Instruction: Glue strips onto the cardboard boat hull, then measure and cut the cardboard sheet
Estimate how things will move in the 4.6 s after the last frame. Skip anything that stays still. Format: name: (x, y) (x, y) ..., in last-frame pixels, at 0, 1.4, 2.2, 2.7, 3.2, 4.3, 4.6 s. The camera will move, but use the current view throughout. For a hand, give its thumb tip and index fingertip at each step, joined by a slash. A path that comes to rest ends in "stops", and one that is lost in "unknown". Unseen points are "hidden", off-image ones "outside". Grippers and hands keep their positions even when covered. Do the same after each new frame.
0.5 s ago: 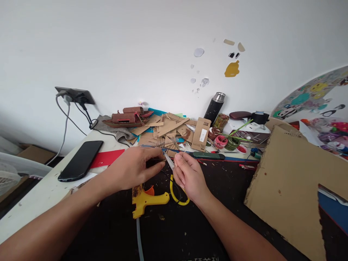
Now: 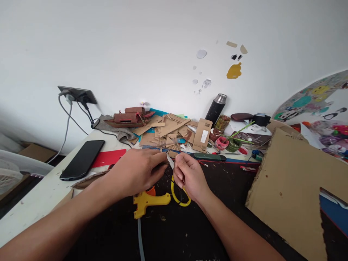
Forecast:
cardboard boat hull: (92, 178) (92, 176) (93, 176) (93, 179) (98, 177) (100, 174) (101, 173)
left hand: (165, 164)/(161, 168) (164, 161)/(162, 164) (167, 164)/(165, 166) (167, 163)/(167, 165) (169, 161)/(168, 163) (167, 158)/(167, 160) (167, 157)/(166, 160)
right hand: (177, 154)/(178, 167) (171, 158)/(173, 170) (169, 158)/(172, 170) (170, 158)/(170, 171) (172, 157)/(171, 171) (175, 153)/(174, 168) (174, 153)/(173, 168)

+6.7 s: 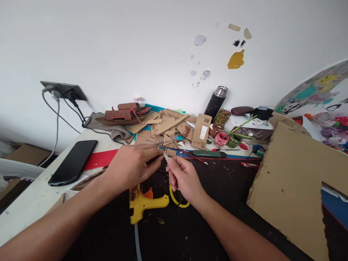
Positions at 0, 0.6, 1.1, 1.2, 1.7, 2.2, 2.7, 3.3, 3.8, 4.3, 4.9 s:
right hand: (168, 157)/(168, 171) (157, 167)/(164, 171) (155, 171)/(161, 176) (155, 170)/(162, 176) (159, 167)/(163, 179) (163, 164)/(169, 180) (151, 176)/(160, 176) (151, 176)/(158, 184) (162, 166)/(167, 184) (154, 172)/(158, 180) (159, 167)/(169, 183)

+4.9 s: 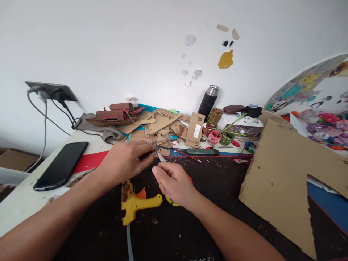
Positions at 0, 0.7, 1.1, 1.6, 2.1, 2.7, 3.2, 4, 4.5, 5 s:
cardboard boat hull: (78, 178) (79, 177) (79, 178) (80, 177) (79, 178) (79, 178) (80, 178) (107, 172) (123, 177) (137, 186)
left hand: (155, 152)/(153, 153) (155, 153)/(153, 155) (155, 153)/(153, 155) (153, 151)/(151, 155) (154, 152)/(153, 154) (156, 153)/(156, 153) (155, 153)/(155, 154) (126, 126)/(132, 135) (125, 122)/(131, 126) (140, 131)/(145, 136)
right hand: (151, 165)/(162, 181) (149, 167)/(154, 176) (175, 144)/(179, 167) (158, 157)/(158, 166) (168, 148)/(167, 165) (166, 149)/(166, 165) (165, 150)/(165, 165) (157, 158)/(158, 170) (138, 191)/(136, 178) (129, 207)/(132, 193)

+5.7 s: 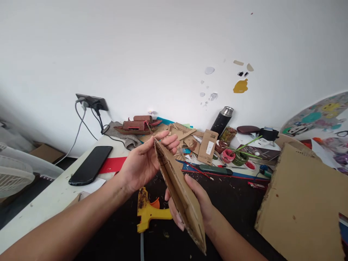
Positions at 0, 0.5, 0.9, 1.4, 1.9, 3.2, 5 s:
cardboard boat hull: (180, 194) (170, 186) (172, 183) (171, 184) (171, 184) (181, 179) (174, 169)
left hand: (157, 137)/(168, 132) (156, 132)/(159, 139) (155, 134)/(163, 137) (159, 135)/(160, 138) (158, 135)/(158, 140) (169, 147)/(180, 149) unknown
right hand: (183, 172)/(163, 201) (177, 176)/(156, 190) (177, 172)/(158, 184) (176, 173)/(157, 186) (175, 174)/(156, 189) (185, 169)/(167, 192) (185, 163)/(162, 180)

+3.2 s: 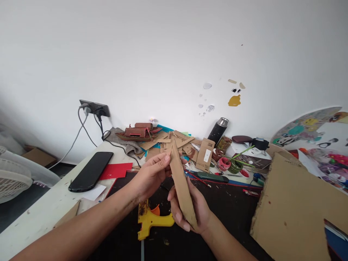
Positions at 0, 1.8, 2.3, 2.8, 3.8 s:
cardboard boat hull: (182, 185) (174, 176) (172, 176) (176, 170) (173, 178)
right hand: (184, 175)/(168, 198) (185, 170)/(162, 187) (182, 173)/(169, 190) (182, 170)/(172, 181) (175, 174)/(168, 188)

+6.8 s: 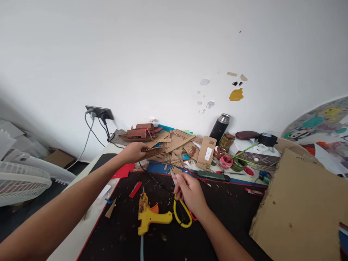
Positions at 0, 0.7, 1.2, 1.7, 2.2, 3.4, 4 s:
cardboard boat hull: (152, 152) (149, 154) (147, 152) (142, 155) stops
yellow hot glue gun: (147, 217) (147, 217) (147, 217) (162, 217) (149, 206) (146, 195) (125, 219)
left hand: (148, 153)/(150, 154) (148, 151)/(147, 153) (149, 145)/(143, 148) (163, 214)/(164, 209) (166, 219)/(165, 220) (146, 199)/(145, 198) (132, 189)/(133, 188)
right hand: (177, 173)/(171, 180) (177, 173)/(172, 183) (181, 169)/(175, 181) (183, 167)/(178, 177) (181, 171)/(177, 180) (178, 173)/(175, 182) (176, 176)/(172, 183)

